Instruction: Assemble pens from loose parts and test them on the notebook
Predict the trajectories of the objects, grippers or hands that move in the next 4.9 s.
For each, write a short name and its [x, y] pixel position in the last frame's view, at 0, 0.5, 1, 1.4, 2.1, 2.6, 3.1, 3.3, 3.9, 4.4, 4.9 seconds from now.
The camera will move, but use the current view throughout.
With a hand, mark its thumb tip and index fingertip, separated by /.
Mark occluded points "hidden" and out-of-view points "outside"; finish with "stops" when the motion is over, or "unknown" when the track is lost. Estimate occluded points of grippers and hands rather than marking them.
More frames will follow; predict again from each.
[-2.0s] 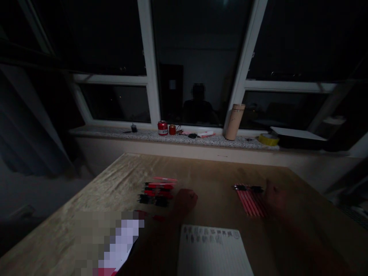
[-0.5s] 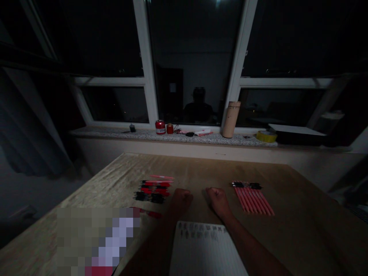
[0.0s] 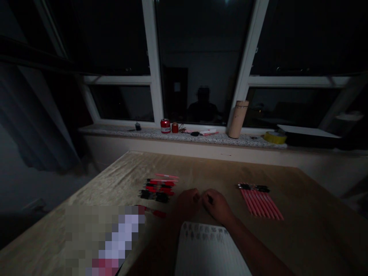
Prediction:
black pen with clear barrel: [154, 199] hidden hidden hidden [212, 195] [221, 198] [220, 200] stops
left hand: [200, 199]/[198, 202] [184, 188]/[184, 190] [175, 183]/[176, 183] [180, 188]/[182, 189] [195, 197]/[196, 195] [203, 203]/[205, 200] [204, 205]/[204, 202] [204, 205]/[205, 202] [203, 201]/[203, 202] [202, 200]/[202, 203] [201, 200]/[200, 207]
right hand: [205, 198]/[206, 203] [186, 202]/[185, 202] [169, 201]/[170, 199] [184, 200]/[181, 201] [234, 196]/[232, 195] [240, 197]/[231, 196] [238, 198]/[230, 197] [239, 198]/[231, 197] [242, 197]/[235, 197] [239, 198]/[233, 197] [239, 198]/[231, 198]

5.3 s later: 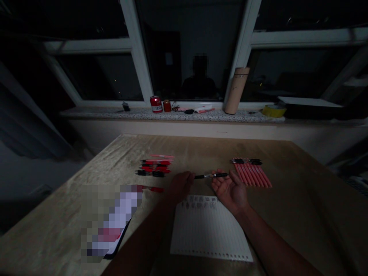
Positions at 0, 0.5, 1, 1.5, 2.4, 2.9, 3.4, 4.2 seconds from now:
right hand: [229, 171]/[223, 171] [227, 172]/[225, 173] [230, 171]/[223, 172] [222, 173]/[219, 170] [207, 183]/[204, 178] [206, 183]/[203, 178] [207, 184]/[205, 180] [207, 185]/[205, 182]

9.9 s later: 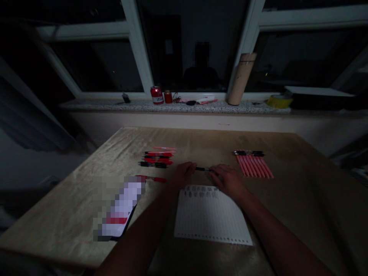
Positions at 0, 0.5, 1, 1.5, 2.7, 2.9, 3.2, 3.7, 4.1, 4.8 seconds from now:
black pen with clear barrel: [210, 169] [214, 170] [217, 170] [220, 169] stops
black pen grip section: [200, 169] [198, 168] [195, 167] [194, 166] [198, 158] stops
thin ink refill: hidden [208, 170] [209, 169] [210, 167] [211, 167] [211, 168] [210, 167] [211, 167] [211, 167] [201, 162]
left hand: [196, 165]/[193, 174] [195, 164]/[191, 174] [191, 162]/[187, 172] [189, 161]/[186, 171] [194, 160]/[194, 158] [199, 165]/[200, 160] [203, 167]/[202, 166] [195, 163]/[195, 162] [199, 165]/[199, 163] [190, 161]/[189, 163]
right hand: [212, 174]/[209, 172] [214, 173]/[212, 173] [215, 172]/[213, 172] [217, 171]/[215, 170] stops

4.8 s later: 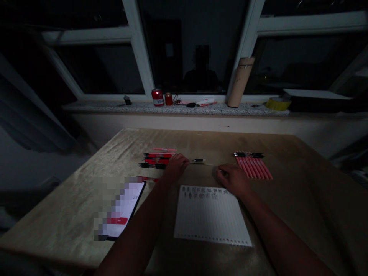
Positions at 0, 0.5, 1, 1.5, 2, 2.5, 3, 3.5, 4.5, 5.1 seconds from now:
black pen with clear barrel: [221, 170] [219, 170] [214, 171] [209, 171] [204, 172] stops
left hand: [190, 162]/[189, 164] [193, 164]/[192, 165] [193, 164]/[192, 164] [196, 169]/[196, 168] [197, 170]/[197, 167] [199, 169]/[199, 169] [198, 169]/[197, 170] [197, 168]/[197, 168] [186, 155]/[189, 158] [192, 162]/[193, 163]
right hand: [218, 172]/[217, 172] [216, 172]/[216, 171] [213, 173]/[211, 171] [204, 170]/[202, 168] [205, 170]/[203, 166] [209, 171]/[202, 168] [211, 172]/[205, 167] [219, 170]/[213, 163] [232, 153]/[227, 156] [227, 154]/[224, 158]

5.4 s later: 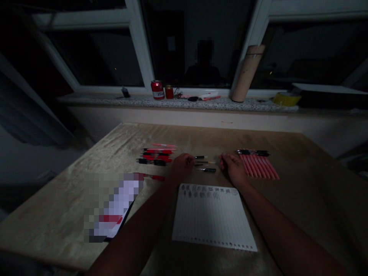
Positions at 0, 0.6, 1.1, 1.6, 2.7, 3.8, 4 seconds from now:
left hand: [194, 161]/[194, 161] [197, 165]/[197, 165] [199, 165]/[198, 166] [199, 164]/[198, 166] [199, 164]/[198, 166] [201, 164]/[204, 162] [199, 163]/[201, 162]
right hand: [224, 153]/[220, 160] [210, 164]/[208, 165] [209, 164]/[207, 166] [209, 164]/[207, 166] [209, 164]/[207, 166] [207, 164]/[203, 163] [204, 170]/[203, 165]

